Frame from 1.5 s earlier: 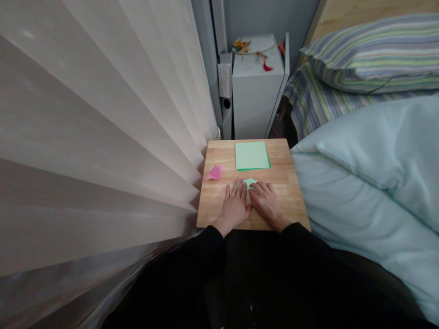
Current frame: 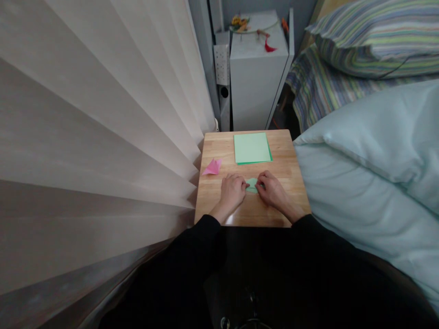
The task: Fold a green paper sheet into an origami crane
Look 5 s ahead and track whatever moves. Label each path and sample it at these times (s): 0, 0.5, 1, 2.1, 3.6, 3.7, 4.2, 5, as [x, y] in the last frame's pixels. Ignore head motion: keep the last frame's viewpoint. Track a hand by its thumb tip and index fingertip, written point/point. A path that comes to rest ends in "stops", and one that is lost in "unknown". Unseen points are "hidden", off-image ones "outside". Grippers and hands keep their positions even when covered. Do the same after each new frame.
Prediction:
left hand: [246, 183]/[244, 188] [258, 203]/[255, 187] [259, 200]/[256, 181] [253, 192]/[257, 180] [252, 192]/[255, 194] [252, 192]/[256, 194] [252, 191]/[257, 192] [252, 189]/[257, 188]
right hand: [259, 184]/[257, 188] [258, 184]/[255, 187] [263, 194]/[257, 187] stops

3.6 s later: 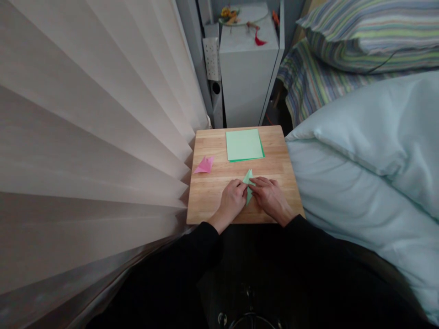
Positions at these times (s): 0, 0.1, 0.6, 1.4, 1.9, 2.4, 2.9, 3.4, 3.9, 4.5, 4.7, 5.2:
left hand: [244, 189]/[248, 191] [245, 190]/[249, 191] [245, 188]/[250, 189] [245, 187]/[250, 185] [245, 187]/[250, 181] stops
right hand: [254, 191]/[247, 189] [254, 191]/[247, 189] [255, 190]/[247, 189] [255, 189]/[248, 185] [256, 182]/[250, 174] [255, 184]/[248, 177] [254, 182]/[248, 177] [255, 185]/[247, 177] stops

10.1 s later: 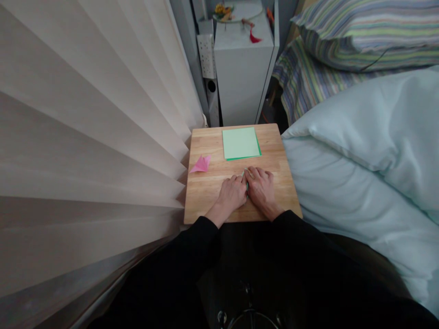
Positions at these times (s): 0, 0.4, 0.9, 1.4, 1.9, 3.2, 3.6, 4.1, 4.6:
left hand: [244, 189]/[244, 183] [244, 188]/[245, 178] [243, 182]/[244, 177] [245, 184]/[244, 175] [242, 184]/[244, 177] [241, 185]/[244, 177] [236, 184]/[244, 175] [241, 186]/[243, 176] [240, 191]/[242, 175]
right hand: [248, 179]/[244, 173] [249, 177]/[245, 171] [251, 178]/[245, 169] [251, 178]/[245, 168] [248, 177]/[244, 169] [244, 180]/[243, 168] [243, 183]/[248, 165] [240, 192]/[246, 168] [250, 185]/[255, 180]

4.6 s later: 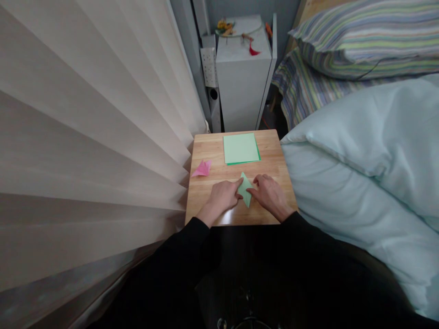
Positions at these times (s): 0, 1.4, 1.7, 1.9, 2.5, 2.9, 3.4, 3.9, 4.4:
folded light green origami paper: [245, 189] [245, 183] [246, 184] [246, 186] [247, 183] [249, 181] [247, 181] [245, 183] [242, 185]
left hand: [240, 195]/[242, 179] [246, 194]/[247, 184] [246, 192]/[247, 182] [242, 190]/[247, 184] [240, 200]/[247, 187] [242, 198]/[250, 184] [243, 198]/[248, 181] [241, 189]/[243, 183] [236, 187]/[241, 189]
right hand: [250, 189]/[255, 184] [253, 184]/[248, 186] [252, 188]/[249, 191] [250, 188]/[249, 193] [253, 185]/[250, 186] [255, 183]/[256, 183] [252, 181]/[253, 182] [249, 184]/[251, 186] [245, 187]/[246, 188]

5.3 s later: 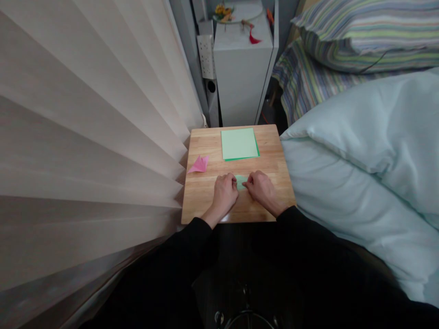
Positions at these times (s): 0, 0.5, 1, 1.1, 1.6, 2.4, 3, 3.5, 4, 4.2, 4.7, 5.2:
left hand: [232, 183]/[236, 183] [235, 183]/[240, 183] [235, 179]/[237, 184] [235, 179]/[237, 184] [234, 179]/[235, 184] [235, 179]/[235, 184] [234, 179]/[234, 184] [234, 179]/[235, 183] [234, 179]/[235, 183] [234, 179]/[234, 183] [233, 178]/[235, 182] [235, 192]/[239, 184]
right hand: [245, 183]/[249, 184] [249, 182]/[248, 183] [248, 180]/[247, 181] [247, 181]/[246, 180] [248, 180]/[248, 182] [252, 177]/[250, 180] [246, 179]/[246, 180] [248, 179]/[248, 179] [254, 174]/[249, 176] [245, 177]/[242, 179] [242, 179]/[243, 180] [243, 183]/[244, 184]

